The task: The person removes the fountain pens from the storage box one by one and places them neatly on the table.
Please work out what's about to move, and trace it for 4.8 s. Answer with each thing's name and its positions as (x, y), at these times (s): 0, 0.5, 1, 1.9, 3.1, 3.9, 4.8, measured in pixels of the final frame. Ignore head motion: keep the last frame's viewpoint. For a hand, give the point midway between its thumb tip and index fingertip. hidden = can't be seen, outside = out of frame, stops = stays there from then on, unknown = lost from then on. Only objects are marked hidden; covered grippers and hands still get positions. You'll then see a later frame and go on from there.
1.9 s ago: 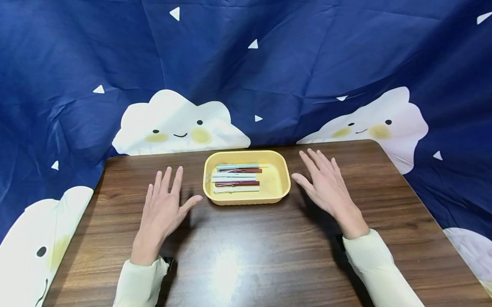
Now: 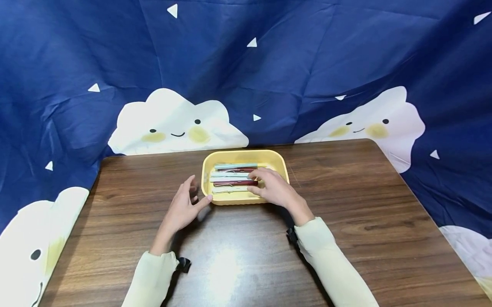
cream white fountain pen: (234, 189) (234, 189) (235, 189) (235, 189) (238, 187) (245, 181) (259, 175)
right hand: (253, 183) (250, 188) (249, 190) (251, 189) (255, 184) (264, 179) (279, 173)

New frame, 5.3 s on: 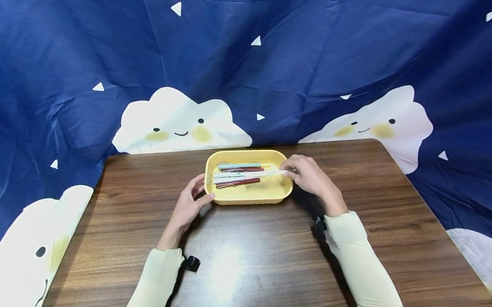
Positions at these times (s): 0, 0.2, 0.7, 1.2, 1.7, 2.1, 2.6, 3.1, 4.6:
cream white fountain pen: (268, 174) (271, 172) (276, 171) (284, 170) (291, 168) (299, 168) (310, 168) (318, 168) (312, 169)
right hand: (288, 172) (291, 172) (296, 171) (303, 171) (310, 169) (318, 168) (329, 169) (337, 170) (329, 171)

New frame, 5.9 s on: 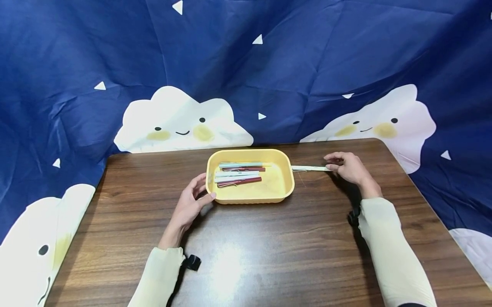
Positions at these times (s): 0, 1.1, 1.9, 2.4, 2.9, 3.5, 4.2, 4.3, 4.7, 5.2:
right hand: (331, 162) (313, 154) (286, 164) (272, 171) (263, 174) (254, 178) (249, 180) (249, 181) (252, 184) (254, 185)

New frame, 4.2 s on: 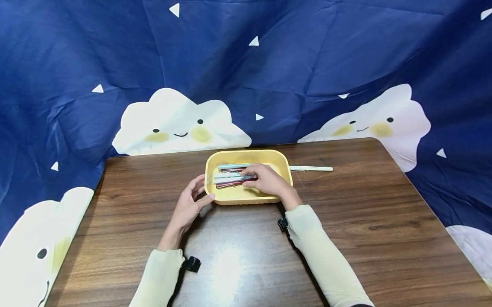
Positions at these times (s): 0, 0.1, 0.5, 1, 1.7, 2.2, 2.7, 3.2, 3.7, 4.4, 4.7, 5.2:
dark red fountain pen: (238, 182) (238, 182) (238, 183) (239, 186) (239, 187) (239, 186) (243, 182) (249, 177) (255, 173) (263, 171) (269, 170) (281, 165)
right hand: (247, 181) (247, 181) (250, 184) (253, 185) (253, 185) (253, 183) (257, 180) (263, 177) (269, 173) (279, 170) (284, 169) (295, 166)

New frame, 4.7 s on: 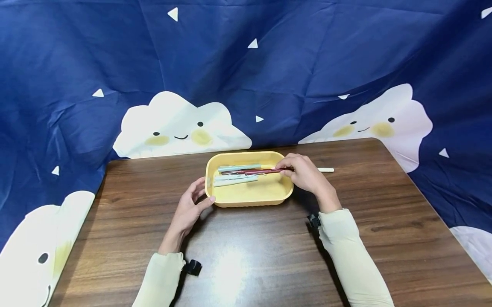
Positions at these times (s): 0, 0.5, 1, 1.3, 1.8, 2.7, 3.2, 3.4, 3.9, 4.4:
dark red fountain pen: (269, 171) (281, 167) (285, 167) (291, 165) (299, 166) (309, 166) (314, 168) (315, 169) stops
right hand: (284, 170) (296, 168) (299, 167) (306, 167) (313, 168) (324, 168) (329, 170) stops

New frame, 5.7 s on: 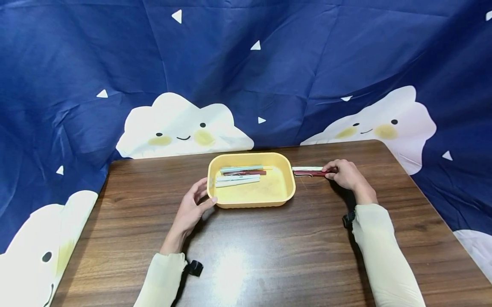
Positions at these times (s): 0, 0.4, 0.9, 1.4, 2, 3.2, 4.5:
right hand: (329, 173) (329, 170) (327, 164) (314, 160) (298, 164) (272, 174) (250, 181)

